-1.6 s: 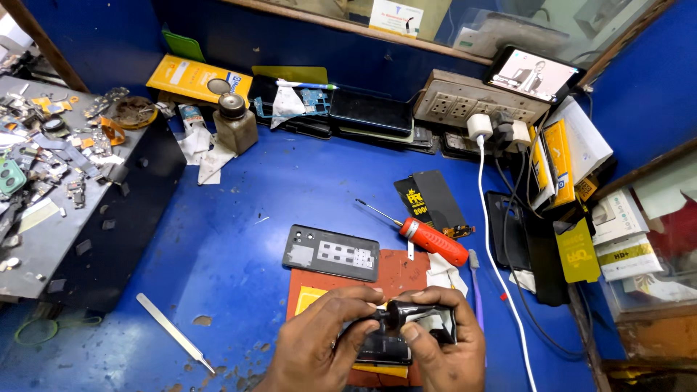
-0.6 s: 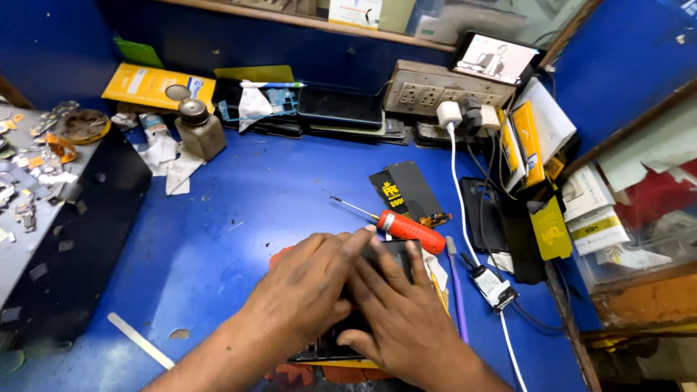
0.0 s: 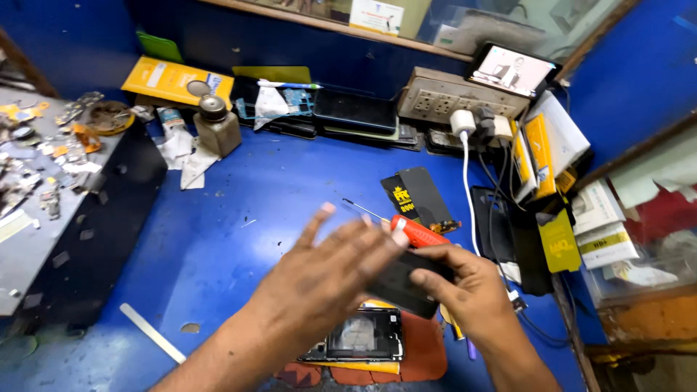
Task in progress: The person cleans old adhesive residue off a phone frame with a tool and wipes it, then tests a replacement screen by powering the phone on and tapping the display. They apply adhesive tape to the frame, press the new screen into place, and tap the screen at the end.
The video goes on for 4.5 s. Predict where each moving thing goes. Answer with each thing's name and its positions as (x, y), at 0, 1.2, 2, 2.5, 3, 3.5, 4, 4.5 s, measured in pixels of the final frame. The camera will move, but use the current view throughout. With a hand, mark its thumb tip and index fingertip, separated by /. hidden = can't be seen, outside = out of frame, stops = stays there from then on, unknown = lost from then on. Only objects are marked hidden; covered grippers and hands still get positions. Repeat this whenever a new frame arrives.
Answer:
light blue phone back cover: (401, 281) (262, 265) (79, 350) (10, 346) outside outside outside outside
smartphone with new screen: (354, 335) (354, 335) (81, 354) (15, 348) outside outside outside outside
left hand: (372, 294)/(403, 223) outside/(5, 208) outside outside outside outside outside outside
right hand: (422, 273)/(419, 249) (272, 316)/(267, 272) outside/(108, 361) outside/(42, 359) outside outside (84, 273)/(93, 261) (156, 226)/(158, 231)

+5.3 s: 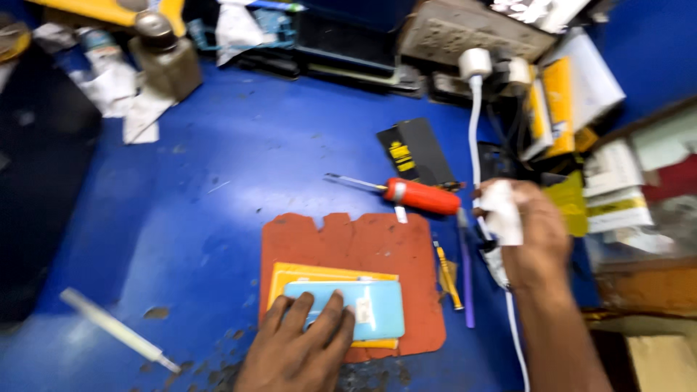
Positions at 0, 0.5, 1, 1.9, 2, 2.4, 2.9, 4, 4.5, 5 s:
light blue phone back cover: (346, 308) (307, 373) outside outside outside (284, 346) (316, 295) (322, 258) (326, 236) (328, 229)
smartphone with new screen: (346, 310) (307, 376) outside outside outside (284, 349) (316, 298) (322, 260) (327, 238) (328, 231)
white wiping tissue: (501, 211) (262, 325) (233, 363) (350, 375) (351, 374) (356, 369) (355, 318) (357, 284) (294, 266) (237, 256)
left hand: (333, 352)/(345, 313) outside/(303, 376) outside outside outside outside/(276, 369) (285, 318)/(303, 302) (290, 284)/(297, 273) (284, 259)/(300, 254) (276, 232)/(305, 231)
right hand: (514, 194)/(501, 196) (292, 334)/(283, 327) (257, 377)/(247, 363) (356, 381)/(358, 365) (354, 388)/(356, 374) (352, 387)/(357, 379) (365, 345)/(356, 323) (366, 305)/(358, 292) (301, 293)/(294, 279) (257, 288)/(229, 256)

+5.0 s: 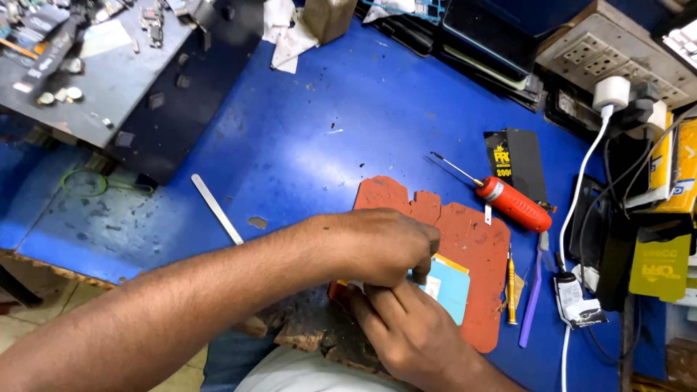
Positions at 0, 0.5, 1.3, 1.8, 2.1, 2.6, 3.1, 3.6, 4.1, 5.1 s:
light blue phone back cover: (444, 289) (375, 258) (391, 251) (342, 220) (334, 231) (336, 255) (359, 259) (370, 257) (371, 259) hidden
smartphone with new screen: (444, 291) (375, 260) (391, 253) (342, 222) (334, 233) (336, 257) (359, 261) (370, 259) (371, 261) (452, 82)
white wiping tissue: (357, 285) hidden hidden (312, 164) (320, 189) (393, 272) (545, 270) (479, 221) stops
left hand: (394, 273)/(418, 280) (434, 192)/(445, 169) (359, 259)/(362, 244) (345, 257)/(336, 254) (332, 260)/(320, 260) (308, 295)/(310, 276) (326, 284)/(336, 263) (337, 276)/(357, 240) (334, 287)/(357, 243) (425, 51)/(439, 24)
right hand: (371, 324)/(358, 287) (380, 249)/(371, 231) (346, 202)/(342, 193) (335, 185)/(337, 180) (349, 217)/(347, 211) (407, 280)/(410, 277) (557, 278)/(570, 283) (501, 288)/(519, 277) (386, 305)/(392, 268) (474, 132)/(471, 117)

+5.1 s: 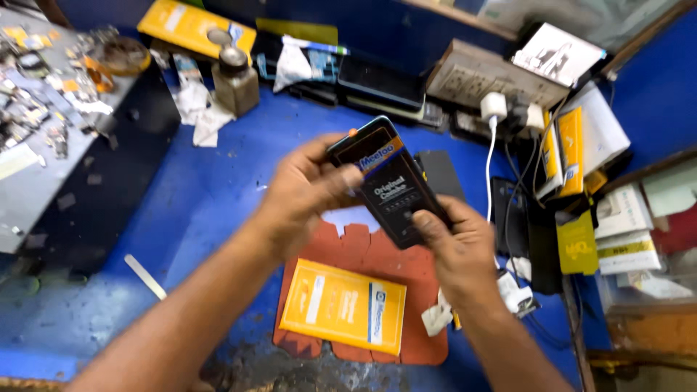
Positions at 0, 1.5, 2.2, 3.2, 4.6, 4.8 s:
smartphone with new screen: (389, 183) (353, 265) (343, 277) (351, 267) (355, 281) (349, 281)
left hand: (356, 173)/(365, 144) (351, 255)/(352, 230) (301, 241)/(371, 261) (308, 232)/(377, 239) (314, 250)/(370, 251) (312, 246)/(372, 253)
right hand: (421, 216)/(415, 200) (372, 295)/(386, 248) (353, 312)/(378, 248) (389, 336)/(374, 311) (346, 349)/(346, 305) (348, 346)/(350, 301)

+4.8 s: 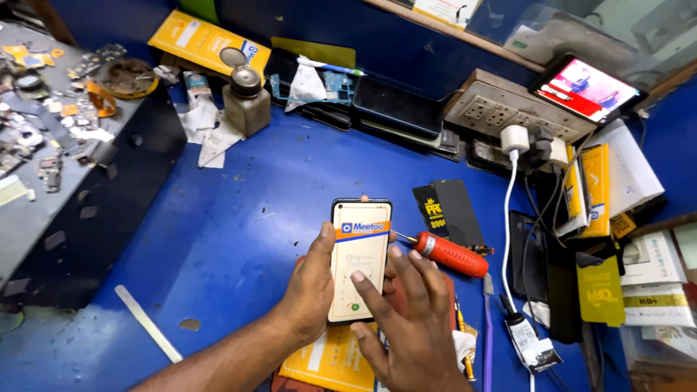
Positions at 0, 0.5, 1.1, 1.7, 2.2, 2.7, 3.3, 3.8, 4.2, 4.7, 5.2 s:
smartphone with new screen: (358, 261) (355, 254) (357, 250) (356, 241) (361, 239) (356, 233) (356, 231) (386, 270) (381, 268) (371, 264) (357, 225)
left hand: (323, 222)/(383, 236) (319, 214)/(383, 228) (319, 212)/(382, 223) (319, 204)/(383, 215) (324, 200)/(390, 214) (317, 193)/(384, 207) (318, 190)/(383, 205) (362, 237)/(400, 240) (356, 232)/(396, 248) (346, 225)/(391, 247) (319, 186)/(385, 202)
right hand: (354, 326)/(359, 279) (361, 321)/(365, 280) (351, 324)/(354, 285) (366, 317)/(367, 281) (365, 316)/(384, 272) (398, 307)/(386, 288) (387, 305)/(373, 287) (378, 284)/(391, 232) (393, 279)/(411, 226) (387, 279)/(397, 230) (395, 288)/(390, 259)

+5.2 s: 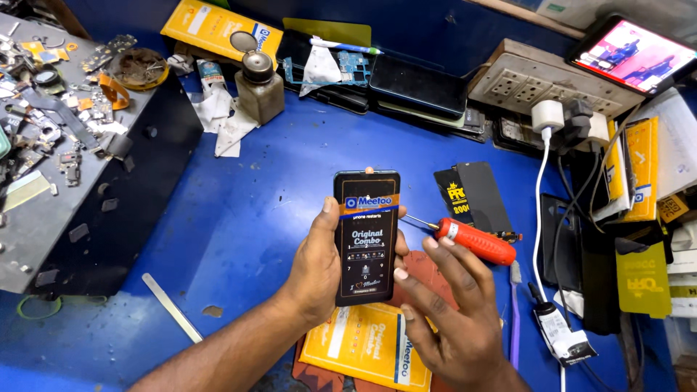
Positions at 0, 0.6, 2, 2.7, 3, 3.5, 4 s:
smartphone with new screen: (366, 237) (363, 231) (372, 250) (371, 244) stops
left hand: (325, 196)/(397, 211) (322, 192)/(395, 206) (334, 208)/(401, 228) (331, 206)/(399, 222) (338, 209)/(400, 217) stops
right hand: (408, 304)/(402, 274) (411, 306)/(394, 281) (404, 298)/(396, 267) (412, 298)/(398, 277) (389, 303)/(385, 265) (395, 295)/(391, 260) (381, 307)/(372, 270)

